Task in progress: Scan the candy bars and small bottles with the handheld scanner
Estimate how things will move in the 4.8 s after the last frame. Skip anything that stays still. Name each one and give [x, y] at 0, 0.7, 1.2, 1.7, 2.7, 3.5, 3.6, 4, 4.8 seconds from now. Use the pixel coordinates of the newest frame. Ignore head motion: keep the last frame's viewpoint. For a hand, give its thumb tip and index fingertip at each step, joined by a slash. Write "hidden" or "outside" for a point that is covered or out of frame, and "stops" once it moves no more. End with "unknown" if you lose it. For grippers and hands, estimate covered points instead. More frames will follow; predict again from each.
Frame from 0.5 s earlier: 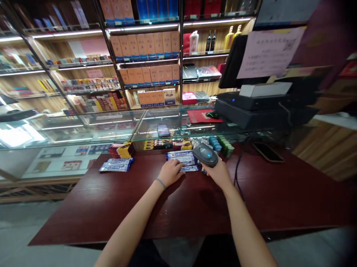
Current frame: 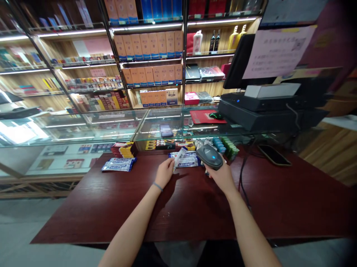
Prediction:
handheld barcode scanner: [210, 156] [194, 165] [195, 164] [195, 165] [205, 158] [211, 156] [211, 155] [201, 161] [194, 166]
blue and white candy bar: [178, 159] [169, 158] [150, 156] [114, 170] stops
blue and white candy bar: [187, 165] [187, 165] [187, 165] [187, 165] [187, 165] [188, 164] [187, 163] [166, 161] [163, 156]
left hand: [175, 162]/[177, 161] [168, 157]/[169, 155] [145, 161]/[148, 154] [112, 173]/[117, 168] [144, 162]/[147, 154] [184, 166]/[186, 162] [182, 164]/[185, 158] [166, 159]/[169, 158] [164, 157]/[164, 155]
right hand: [205, 163]/[209, 154] [194, 173]/[194, 162] [193, 172]/[195, 163] [193, 173]/[195, 163] [202, 167]/[204, 156] [207, 164]/[210, 157] [207, 164]/[210, 156] [198, 169]/[202, 157] [194, 175]/[194, 164]

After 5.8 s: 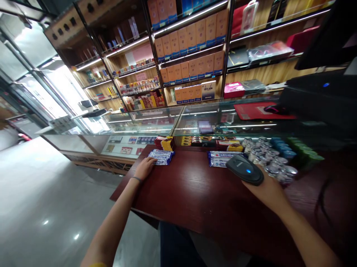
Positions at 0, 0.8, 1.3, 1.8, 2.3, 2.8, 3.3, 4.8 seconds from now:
handheld barcode scanner: [245, 170] [257, 165] [274, 162] [273, 162] [250, 169] [252, 167] [247, 170] [259, 165]
blue and white candy bar: [222, 165] [222, 165] [230, 165] [230, 163] [216, 154] [214, 151] [171, 157] [156, 166]
left hand: [153, 164]/[158, 160] [198, 163]/[200, 156] [230, 169]/[232, 163] [224, 165]/[228, 163] [214, 153]/[217, 153] [213, 150]/[213, 147] [168, 161]/[171, 156] [206, 161]/[210, 153]
right hand: [243, 178]/[246, 167] [254, 174]/[257, 161] [267, 170]/[272, 160] [265, 170]/[273, 158] [250, 179]/[250, 163] [252, 177]/[254, 161] [246, 179]/[248, 168] [256, 174]/[260, 160]

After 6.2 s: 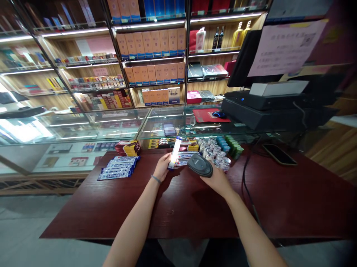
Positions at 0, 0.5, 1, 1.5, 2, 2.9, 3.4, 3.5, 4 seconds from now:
handheld barcode scanner: [200, 165] [201, 164] [196, 167] [194, 169] [195, 168] [215, 158] [215, 158] [214, 158] [205, 163]
blue and white candy bar: [175, 153] [169, 151] [114, 172] [112, 178] stops
blue and white candy bar: hidden hidden hidden hidden hidden [191, 155] [189, 152] [185, 149] [179, 148]
left hand: [174, 155]/[176, 154] [170, 151]/[168, 147] [114, 176]/[120, 168] [106, 181]/[114, 174] [109, 183]/[116, 174] [184, 160]/[188, 154] [181, 157]/[185, 152] [179, 155]/[182, 150] [178, 153]/[178, 149]
right hand: [200, 174]/[200, 162] [201, 172]/[202, 162] [196, 175]/[197, 166] [193, 177]/[195, 168] [194, 176]/[196, 167] [213, 165]/[217, 153] [212, 166]/[217, 155] [211, 166]/[215, 155] [204, 171]/[206, 158]

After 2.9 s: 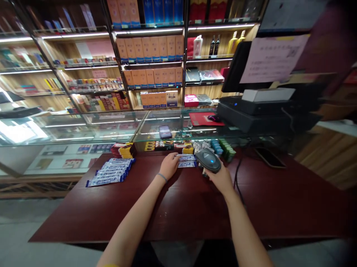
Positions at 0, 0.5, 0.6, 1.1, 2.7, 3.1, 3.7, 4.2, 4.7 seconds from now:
handheld barcode scanner: [208, 160] [208, 161] [207, 161] [199, 165] [198, 166] [201, 163] [206, 162] [206, 161] [195, 168]
blue and white candy bar: [185, 157] [183, 155] [180, 151] [174, 151] [121, 159] stops
blue and white candy bar: [185, 165] [185, 165] [185, 165] [185, 165] [185, 165] [185, 165] [182, 165] [171, 155] [170, 155]
left hand: [179, 162]/[183, 157] [176, 159]/[180, 154] [174, 157]/[177, 153] [172, 156]/[172, 151] [117, 160]/[123, 156] [160, 158]/[163, 154] [181, 168]/[182, 166] [169, 156]/[172, 158] [169, 157]/[171, 157]
right hand: [206, 168]/[210, 156] [205, 168]/[209, 158] [204, 169]/[208, 158] [197, 174]/[199, 160] [196, 174]/[199, 164] [198, 171]/[201, 160] [203, 169]/[208, 158] [202, 169]/[208, 158] [195, 177]/[195, 164]

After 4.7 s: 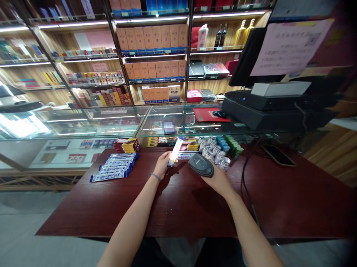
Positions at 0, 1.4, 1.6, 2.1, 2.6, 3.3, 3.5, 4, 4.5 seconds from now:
handheld barcode scanner: [201, 165] [192, 169] [193, 169] [197, 165] [208, 160] [214, 159] [215, 158] [205, 163] [205, 163]
blue and white candy bar: [176, 151] [119, 158] [120, 158] [123, 158] [121, 157] hidden hidden hidden hidden
blue and white candy bar: hidden [183, 157] [183, 157] [183, 157] [183, 157] [187, 158] [184, 151] [179, 150] [177, 146]
left hand: [174, 153]/[176, 153] [116, 162]/[119, 157] [116, 161]/[119, 159] [119, 160]/[124, 156] [169, 156]/[171, 152] [183, 162]/[185, 160] [180, 155]/[182, 155] [177, 154]/[180, 156] [176, 150]/[177, 148]
right hand: [201, 174]/[201, 160] [192, 176]/[193, 167] [192, 176]/[193, 167] [196, 173]/[197, 164] [207, 168]/[208, 156] unknown

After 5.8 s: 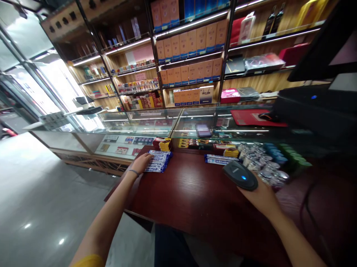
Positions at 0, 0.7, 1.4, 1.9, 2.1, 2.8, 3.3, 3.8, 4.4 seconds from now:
handheld barcode scanner: [240, 176] [253, 171] [263, 170] [260, 171] [243, 174] [243, 174] [238, 175] [233, 177] [238, 174]
blue and white candy bar: hidden [225, 158] [226, 160] [210, 155] [208, 156] [203, 152] [165, 147] [159, 153] [160, 153]
left hand: [149, 160]/[155, 156] [214, 160]/[218, 154] [218, 162]/[222, 159] [209, 159]/[209, 157] [206, 162]/[206, 160] [202, 157]/[202, 153] [160, 153]/[162, 147] [152, 156]/[158, 152] [170, 155]/[172, 148]
right hand: [238, 182]/[240, 172] [254, 181]/[256, 167] [260, 179]/[266, 167] [255, 180]/[261, 167] [244, 184]/[247, 169] [243, 184]/[244, 172] [238, 183]/[239, 172] [233, 185]/[233, 173] [238, 183]/[239, 173]

